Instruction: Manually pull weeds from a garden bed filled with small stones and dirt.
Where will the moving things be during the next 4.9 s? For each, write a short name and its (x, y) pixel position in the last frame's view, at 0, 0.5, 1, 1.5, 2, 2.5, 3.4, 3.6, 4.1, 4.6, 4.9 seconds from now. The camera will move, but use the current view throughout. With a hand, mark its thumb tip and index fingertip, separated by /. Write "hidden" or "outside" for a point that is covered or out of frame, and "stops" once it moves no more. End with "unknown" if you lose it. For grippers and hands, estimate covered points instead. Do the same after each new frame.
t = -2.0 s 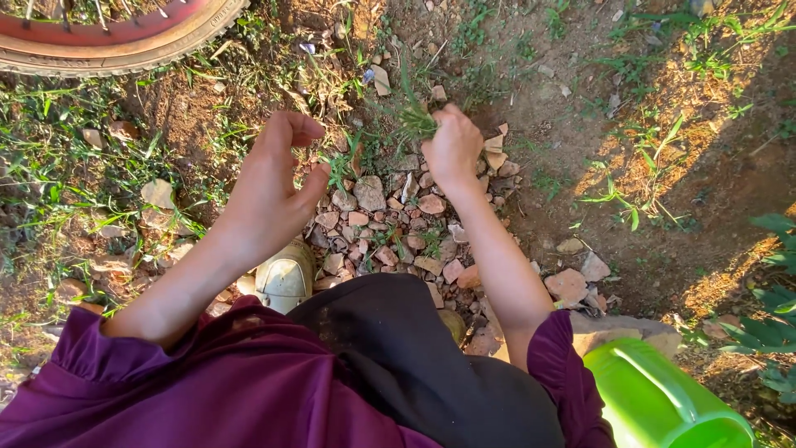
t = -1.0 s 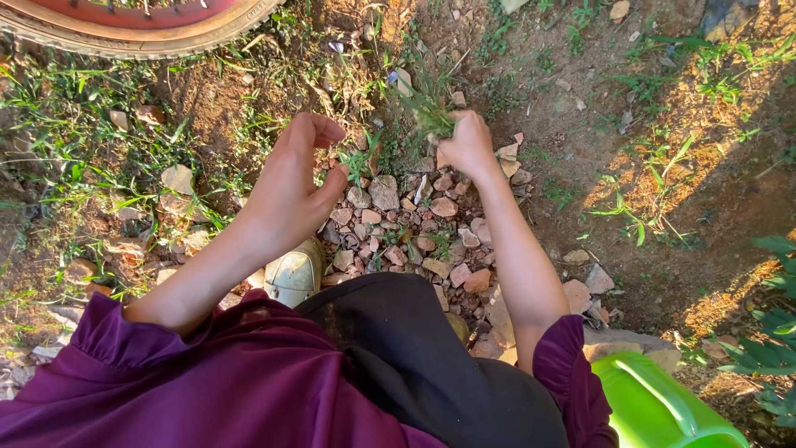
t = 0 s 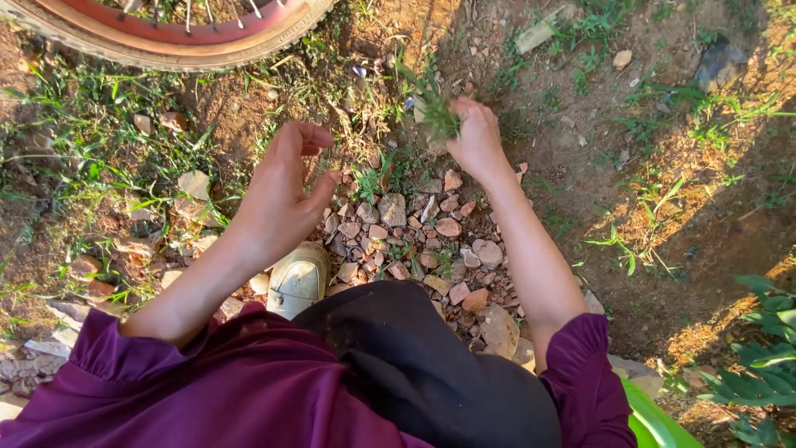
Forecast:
bunch of green weeds: (437, 115) (381, 127) (386, 130) (385, 116) (470, 88) (399, 116) (378, 124) (371, 134) (415, 83) (359, 92) (397, 105)
left hand: (336, 175)/(321, 143) (336, 173)/(323, 146) (335, 175)/(325, 148) (337, 174)/(324, 147) (327, 171)/(313, 143) (330, 173)/(318, 145) (330, 169)/(319, 141) (328, 173)/(317, 145) (326, 175)/(312, 148) (315, 176)/(302, 151) (309, 180)/(296, 155)
right hand: (443, 123)/(444, 122) (423, 116)/(411, 92) (413, 122)/(406, 118) (394, 109)/(392, 104) (443, 100)/(448, 97) (417, 120)/(415, 110) (394, 139)/(398, 128) (408, 138)/(402, 130) (397, 111)/(404, 97) (398, 81)/(383, 63) (413, 133)/(411, 127)

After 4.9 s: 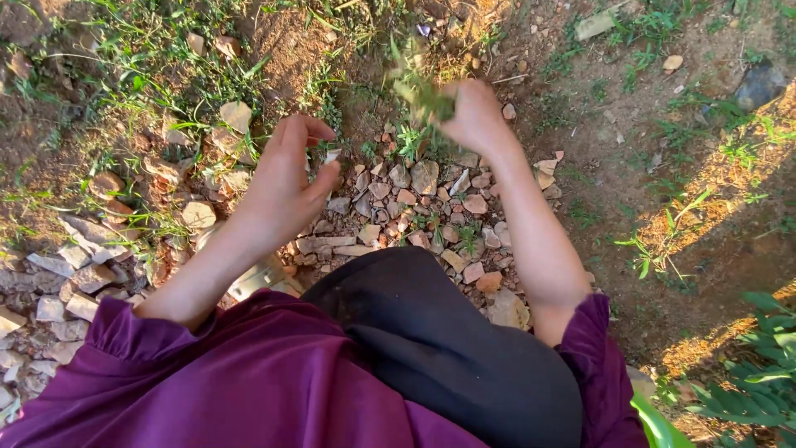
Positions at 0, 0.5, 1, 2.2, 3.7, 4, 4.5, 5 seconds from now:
bunch of green weeds: (423, 96) (403, 161) (395, 195) (328, 210) (305, 239) (330, 226) (413, 280) (607, 403)
small whitish scrap: hidden hidden (303, 250) (279, 259) (265, 241) (271, 235) (383, 277) (596, 375)
left hand: (336, 166)/(325, 138) (358, 192)/(354, 162) (305, 262)/(314, 243) (272, 267)/(280, 240) (244, 284)/(259, 269) (243, 267)/(272, 243) (325, 338)/(382, 327) (459, 365)/(496, 361)
right hand: (436, 126)/(435, 119) (407, 175)/(402, 155) (408, 209)/(403, 190) (373, 229)/(367, 223) (342, 232)/(324, 222) (343, 234)/(335, 228) (403, 304)/(406, 268) (570, 392)/(590, 392)

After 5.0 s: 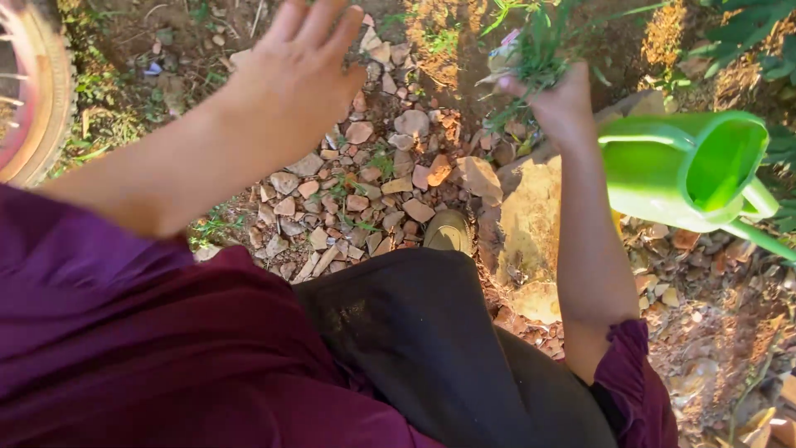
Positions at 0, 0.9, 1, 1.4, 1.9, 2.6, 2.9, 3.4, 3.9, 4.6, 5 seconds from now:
bunch of green weeds: (540, 56) (454, 124) (444, 125) (460, 119) (501, 88) (462, 90) (434, 92) outside outside outside (390, 59)
crumpled printed plastic wrapper: hidden (390, 149) (392, 152) (390, 164) (449, 132) (396, 152) (423, 140) (445, 125) stops
left hand: (322, 97)/(345, 65) (377, 147)/(382, 128) (378, 151)/(385, 136) (379, 158)/(384, 153) (402, 186)/(413, 188) (374, 147)/(370, 122) (404, 134)/(393, 102) (379, 98)/(375, 65) (384, 79)/(384, 53) (383, 76)/(384, 50) (381, 74)/(381, 48)
right hand: (502, 80)/(525, 66) (480, 132)/(487, 130) (475, 134)/(478, 137) (472, 149)/(474, 142) (490, 107)/(515, 94) (454, 112)/(475, 97) (443, 122)/(458, 104) outside (495, 6)/(498, 4) (497, 13)/(509, 10) (413, 74)/(403, 46)

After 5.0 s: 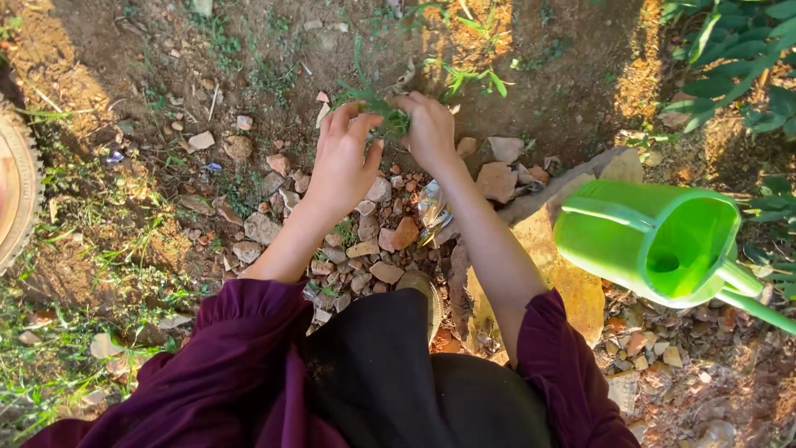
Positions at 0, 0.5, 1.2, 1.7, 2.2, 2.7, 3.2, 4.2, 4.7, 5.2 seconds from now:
bunch of green weeds: (386, 117) (472, 77) (396, 149) (379, 177) (396, 153) (330, 208) (379, 198) (339, 203) (323, 220) (316, 226)
left hand: (376, 145)/(375, 120) (306, 140)/(300, 119) (294, 121)/(288, 101) (292, 120)/(284, 98) (297, 122)/(289, 101) (296, 123)/(287, 101) (284, 126)/(274, 104) (284, 120)/(271, 97) stops
right hand: (408, 132)/(399, 105) (439, 92)/(444, 79) (371, 172)/(381, 157) (373, 190)/(366, 181) (374, 177)/(377, 169) (330, 204)/(323, 197) (360, 199)/(362, 185) (342, 214)/(337, 208) (321, 214)/(318, 200) (332, 212)/(323, 204)

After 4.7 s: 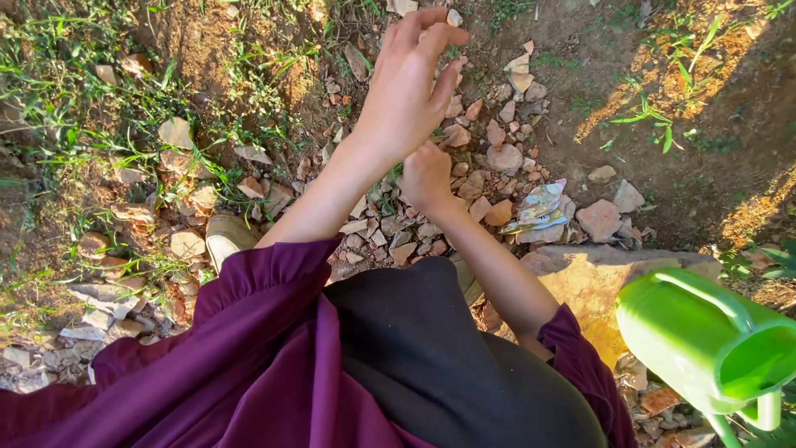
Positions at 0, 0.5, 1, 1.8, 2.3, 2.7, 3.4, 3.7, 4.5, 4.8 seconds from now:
bunch of green weeds: (394, 178) (381, 180) (455, 123) (430, 145) (399, 170) (443, 147) (388, 167) (449, 130) (781, 204) (735, 96)
left hand: (452, 65)/(456, 36) (449, 67)/(451, 39) (445, 65)/(448, 36) (446, 61)/(448, 32) (447, 64)/(447, 38) (442, 59)/(442, 31) (377, 66)/(372, 39) (396, 104)/(403, 93) (567, 179)/(591, 161) (507, 101)/(526, 76)
right hand: (395, 171)/(400, 157) (403, 174)/(398, 162) (423, 150)/(430, 133) (410, 158)/(421, 149) (425, 177)/(413, 159) (421, 162)/(422, 150) (377, 182)/(370, 173) (414, 148)/(419, 132) (722, 181)/(739, 172) (666, 108)/(678, 90)

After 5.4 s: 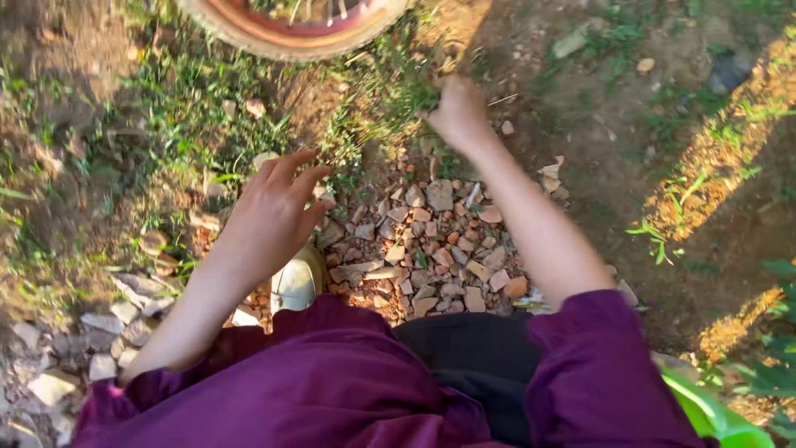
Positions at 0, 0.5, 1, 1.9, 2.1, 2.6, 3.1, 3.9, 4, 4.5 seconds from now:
bunch of green weeds: (414, 97) (446, 92) (479, 87) (409, 115) (422, 101) (424, 121) (371, 154) (419, 115) (446, 98) (375, 141)
left hand: (330, 207)/(327, 172) (332, 173)/(334, 143) (348, 172)/(348, 143) (330, 150)/(330, 120) (326, 146)/(323, 118) (323, 138)/(318, 109) (328, 146)/(323, 116) (325, 144)/(321, 114) (323, 142)/(320, 113) (330, 147)/(327, 117)
right hand: (417, 122)/(435, 94) (433, 105)/(432, 93) (461, 95)/(468, 90) (420, 123)/(402, 106) (405, 117)/(404, 109) (419, 136)/(416, 130) (391, 148)/(381, 141) (404, 128)/(413, 118) (411, 111)/(420, 93) (389, 158)/(394, 142)

